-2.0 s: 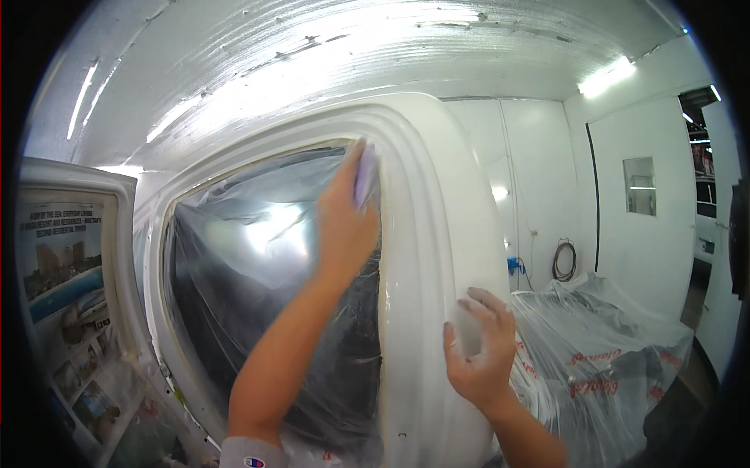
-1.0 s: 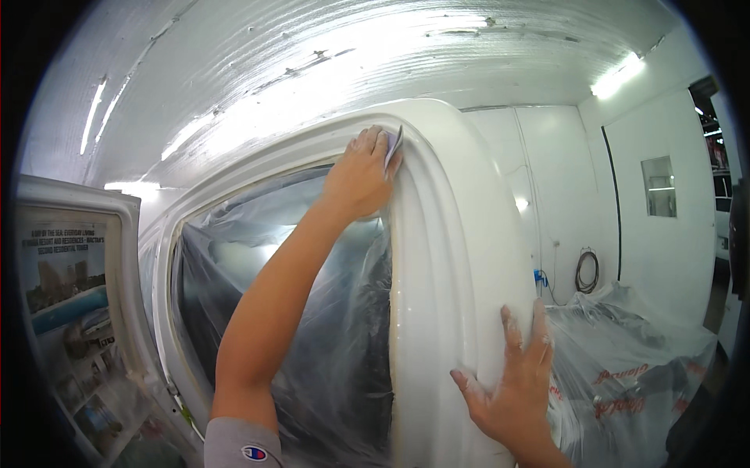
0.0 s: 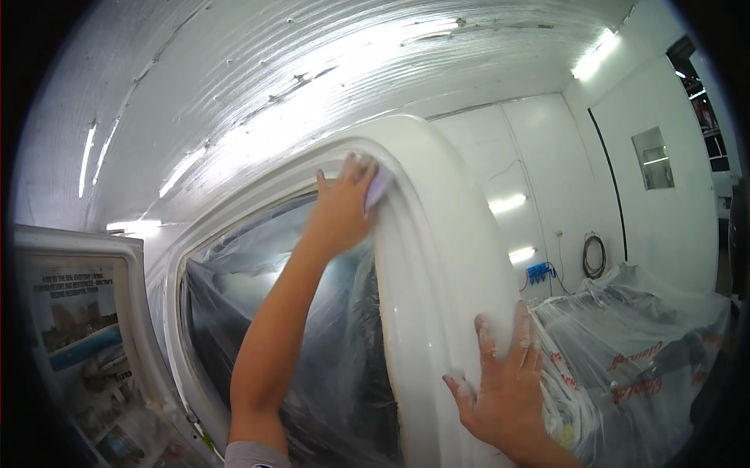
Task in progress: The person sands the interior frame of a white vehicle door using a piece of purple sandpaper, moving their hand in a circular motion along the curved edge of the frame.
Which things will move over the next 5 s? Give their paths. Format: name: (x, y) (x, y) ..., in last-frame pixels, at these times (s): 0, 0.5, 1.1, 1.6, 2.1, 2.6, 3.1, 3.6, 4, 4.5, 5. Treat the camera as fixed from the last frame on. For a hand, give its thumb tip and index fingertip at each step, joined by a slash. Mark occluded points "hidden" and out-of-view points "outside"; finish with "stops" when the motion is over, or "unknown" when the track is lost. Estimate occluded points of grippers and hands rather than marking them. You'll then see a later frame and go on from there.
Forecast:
purple sandpaper: (377, 187) (379, 192) (455, 399) (434, 242) (372, 197) (347, 169) (373, 159) (363, 162) (364, 162) (392, 171) (344, 168)
left hand: (360, 212)/(376, 166) (362, 208)/(375, 170) (436, 384)/(460, 361) (415, 240)/(417, 191) (274, 180)/(266, 160) (276, 183)/(265, 167) (289, 199)/(264, 168) (292, 208)/(271, 166) (278, 183)/(275, 161) (276, 190)/(272, 166) (282, 188)/(278, 163)
right hand: (461, 383)/(490, 321) (455, 382)/(482, 324) (463, 373)/(490, 335) (443, 233)/(422, 189) (395, 197)/(394, 176) (362, 163)/(355, 146) (388, 171)/(382, 146) (377, 161)/(371, 143) (377, 166)/(368, 148) (409, 185)/(408, 165) (362, 163)/(349, 147)

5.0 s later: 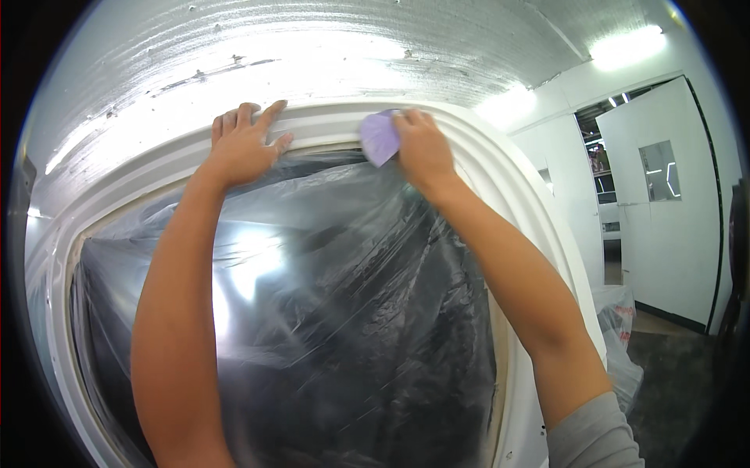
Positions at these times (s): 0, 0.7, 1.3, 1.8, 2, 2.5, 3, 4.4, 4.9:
purple sandpaper: (380, 137) (415, 154) (557, 192) (528, 189) (482, 201) (496, 212) (511, 149) (478, 92) (455, 85)
left hand: (286, 138)/(281, 106) (277, 136)/(273, 107) (335, 128)/(316, 98) (551, 246)/(530, 210) (580, 323)/(555, 284) (581, 337)/(563, 306) (581, 357)/(571, 329) (581, 386)/(576, 359) (580, 387)/(578, 362)
right hand: (408, 137)/(398, 115) (439, 152)/(436, 131) (558, 216)/(551, 191) (537, 178)/(522, 143) (497, 199)/(477, 171) (522, 202)/(497, 178) (505, 166)/(509, 140) (459, 112)/(474, 100) (446, 113)/(460, 98)

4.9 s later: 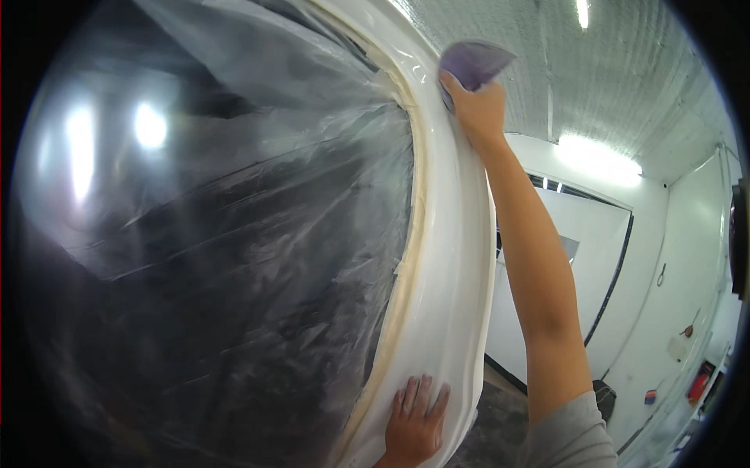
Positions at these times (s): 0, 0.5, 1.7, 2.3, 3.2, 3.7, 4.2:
purple sandpaper: (473, 66) (470, 63) (465, 97) (456, 363) (426, 428) (421, 433) (490, 277)
left hand: (444, 411)/(449, 386) (444, 411)/(449, 385) (440, 416)/(448, 392) (419, 386)/(436, 354) (427, 225)/(433, 177) (406, 370)/(416, 324) outside
right hand: (446, 79)/(465, 79) (445, 81)/(461, 75) (458, 117)/(461, 112) (452, 356)/(462, 348) (417, 449)/(421, 437) (428, 445)/(418, 452) (494, 266)/(514, 237)

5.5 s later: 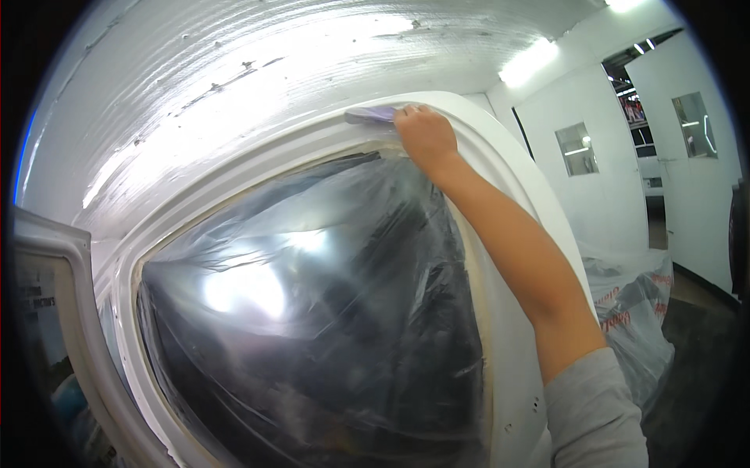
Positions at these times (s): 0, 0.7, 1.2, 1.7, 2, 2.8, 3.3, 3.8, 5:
purple sandpaper: (373, 116) (439, 369) (580, 360) (520, 279) (407, 168) (416, 189) (403, 169) (382, 159) (396, 167)
left hand: outside (419, 389)/(429, 375) (563, 359)/(545, 349) (524, 248)/(495, 253) (423, 130)/(412, 143) (418, 136)/(401, 148) (398, 125)/(387, 135) (371, 121)/(361, 128) (392, 122)/(382, 134)
right hand: (413, 128)/(410, 121) (473, 404)/(473, 348) (592, 361)/(590, 349) (580, 376)/(577, 356) (569, 415)/(570, 403) (575, 418)/(575, 408) (578, 417)/(581, 407) (567, 424)/(569, 416) (571, 419)/(573, 410)

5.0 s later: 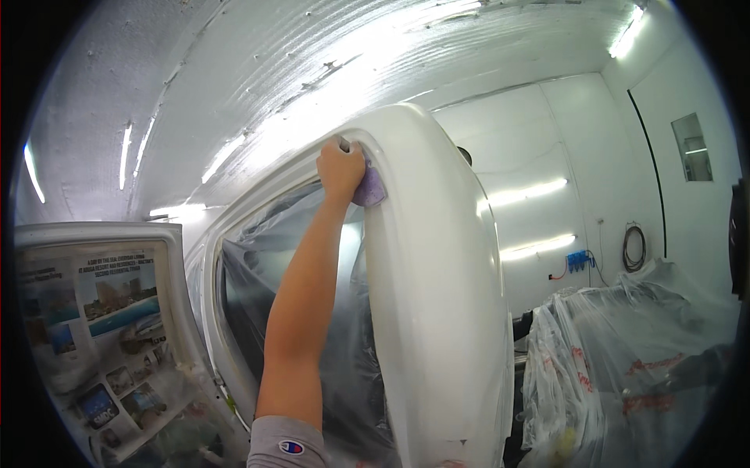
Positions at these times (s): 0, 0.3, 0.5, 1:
purple sandpaper: (369, 185) (368, 182) (378, 216) (372, 333)
left hand: (361, 146)/(353, 157) (359, 142)/(354, 152) (374, 158)/(366, 166) (389, 267)/(378, 275)

